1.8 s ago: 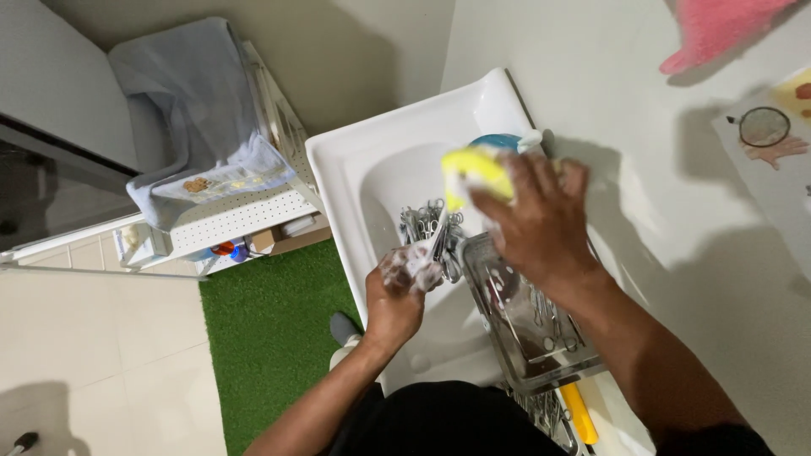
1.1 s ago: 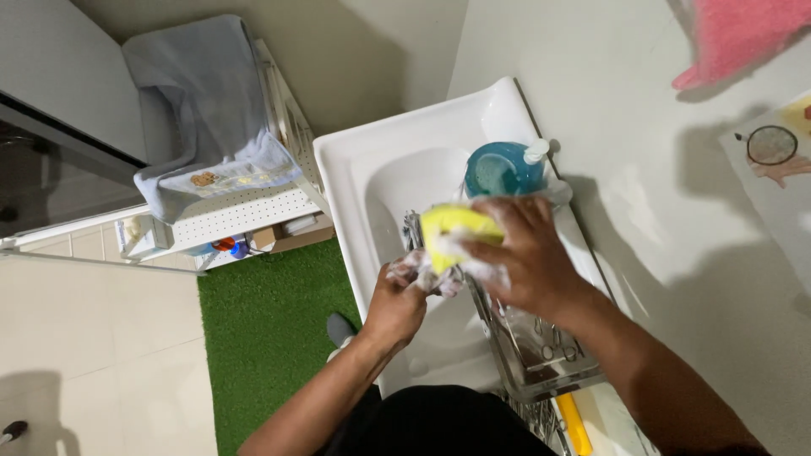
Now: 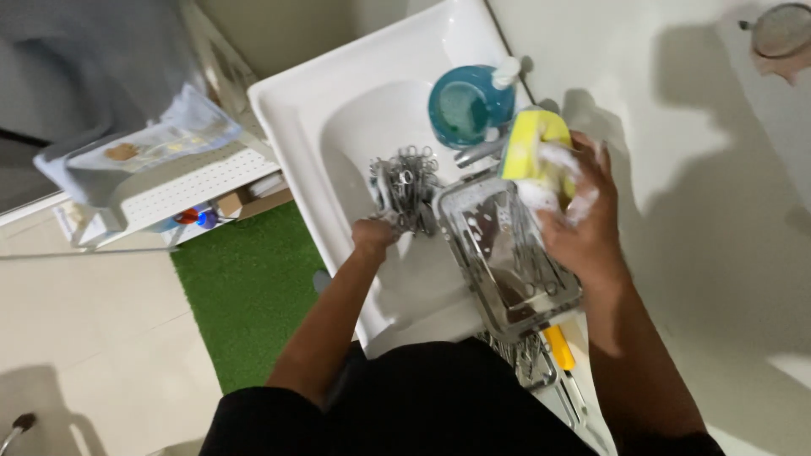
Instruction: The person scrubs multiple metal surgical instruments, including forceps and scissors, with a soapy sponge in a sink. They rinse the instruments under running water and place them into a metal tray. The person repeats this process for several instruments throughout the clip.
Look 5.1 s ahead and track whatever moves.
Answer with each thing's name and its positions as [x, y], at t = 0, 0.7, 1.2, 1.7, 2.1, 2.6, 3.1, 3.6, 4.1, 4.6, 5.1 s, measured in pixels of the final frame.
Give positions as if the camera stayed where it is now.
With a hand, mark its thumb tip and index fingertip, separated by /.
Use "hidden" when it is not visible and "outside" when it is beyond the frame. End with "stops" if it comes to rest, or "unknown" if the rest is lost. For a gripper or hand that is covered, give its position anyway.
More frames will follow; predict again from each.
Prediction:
yellow and green sponge: [536, 152] [585, 180] [546, 173] [547, 177] [528, 169] [456, 173] [376, 249] [391, 211] [410, 196] [412, 171] [404, 170]
double-ended steel probe: hidden hidden hidden hidden [460, 212] [392, 206] [368, 209] [375, 247] [382, 238] [379, 225] [377, 222]
left hand: [392, 236]/[387, 235] [502, 223]/[494, 226] [517, 231]/[511, 235] [498, 245]/[488, 244] [462, 225]/[456, 192] [392, 238]/[393, 208] [355, 259]/[368, 243] [367, 264]/[384, 250] [378, 259]/[392, 245] stops
right hand: [536, 199]/[541, 151] [576, 220]/[596, 176] [547, 213]/[562, 165] [551, 218]/[561, 170] [533, 214]/[535, 165] [470, 218]/[461, 165] [408, 280]/[367, 251] [414, 238]/[383, 212] [437, 224]/[400, 191] [428, 208]/[395, 170] [430, 204]/[400, 158]

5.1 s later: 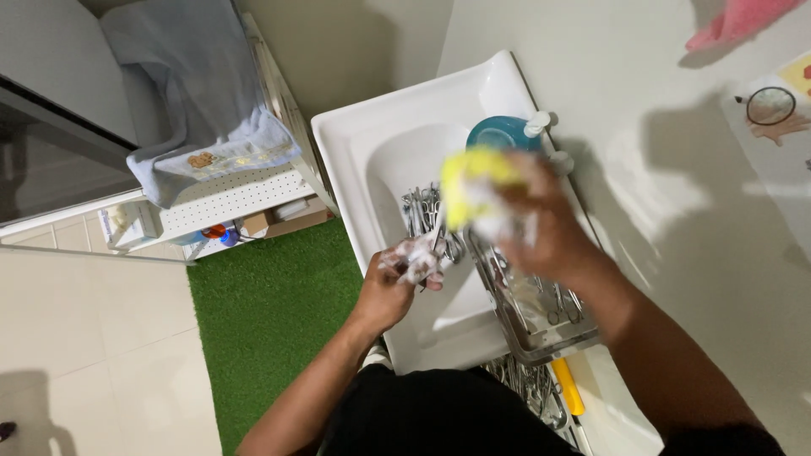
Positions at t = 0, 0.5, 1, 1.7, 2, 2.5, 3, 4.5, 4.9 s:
yellow and green sponge: [478, 185] [474, 164] [457, 276] [443, 261] [437, 255] [462, 192] [451, 167] [461, 158] [453, 164]
double-ended steel probe: [437, 231] [429, 223] [359, 215] [404, 227] [402, 225] [410, 213] [432, 222] stops
left hand: [429, 261]/[442, 253] [425, 263]/[433, 250] [360, 239]/[367, 226] [404, 251]/[408, 230] [403, 241]/[410, 227] [409, 256]/[414, 236] [426, 264]/[431, 236] [406, 262]/[419, 247] [412, 260]/[421, 244]
right hand: [494, 216]/[480, 173] [494, 217]/[473, 172] [483, 221]/[477, 196] [425, 286]/[422, 260] [427, 258]/[421, 239] [482, 209]/[475, 162] [458, 209]/[434, 174] [466, 211]/[443, 165] [460, 217]/[435, 169]

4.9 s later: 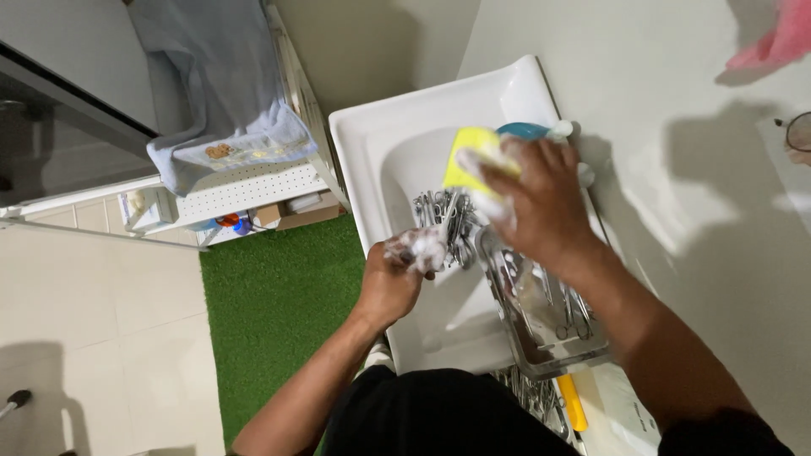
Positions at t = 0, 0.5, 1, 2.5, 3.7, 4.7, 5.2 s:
yellow and green sponge: [479, 162] [474, 205] [535, 191] [621, 161] [542, 242] [484, 261] [540, 229]
double-ended steel probe: [447, 220] [444, 213] [453, 229] [490, 236] [445, 156] [464, 148] [463, 180]
left hand: [430, 257]/[439, 242] [431, 258]/[442, 243] [433, 268]/[445, 251] [455, 276]/[475, 263] [436, 144]/[433, 116] [456, 159]/[464, 131] [452, 226]/[457, 202]
right hand: [483, 216]/[461, 167] [486, 239]/[476, 201] [530, 221]/[545, 171] [605, 180]/[622, 120] [543, 268]/[530, 209] [474, 277]/[468, 227] [540, 236]/[523, 197]

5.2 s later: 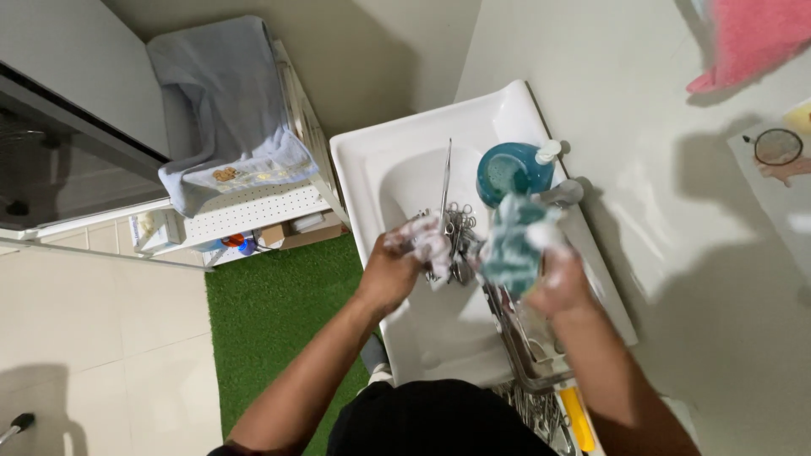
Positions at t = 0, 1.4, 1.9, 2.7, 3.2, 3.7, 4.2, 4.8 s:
yellow and green sponge: [516, 246] [519, 206] [494, 229] [512, 194] [566, 240] [627, 249] [627, 257] [563, 244]
double-ended steel probe: [445, 199] [457, 269] [447, 279] [459, 261] [419, 245] hidden hidden hidden
left hand: [434, 243]/[440, 220] [443, 318]/[451, 309] [442, 312]/[449, 293] [449, 305]/[452, 291] [414, 277]/[413, 276] [527, 290]/[510, 286] [511, 269]/[492, 260] [548, 285]/[535, 261]
right hand: [514, 252]/[499, 214] [508, 251]/[501, 206] [490, 273]/[478, 227] [510, 233]/[496, 201] [551, 269]/[568, 226] [608, 278]/[637, 239] [610, 278]/[635, 244] [562, 274]/[567, 229]

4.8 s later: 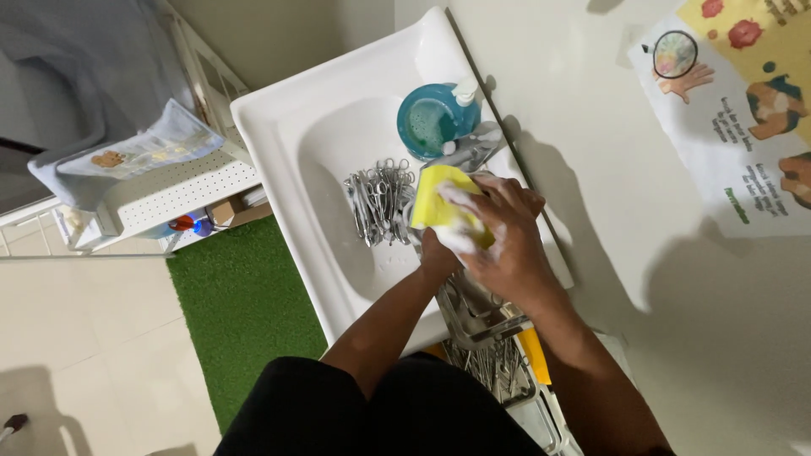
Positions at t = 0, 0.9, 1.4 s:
yellow and green sponge: [449, 205] [378, 222] [319, 134]
curved-tip steel probe: hidden [342, 229] [322, 253]
left hand: [482, 238]/[468, 214] [331, 266]/[348, 238] [310, 293]/[326, 261]
right hand: [456, 238]/[447, 189] [387, 250]/[366, 210] [343, 175]/[293, 143]

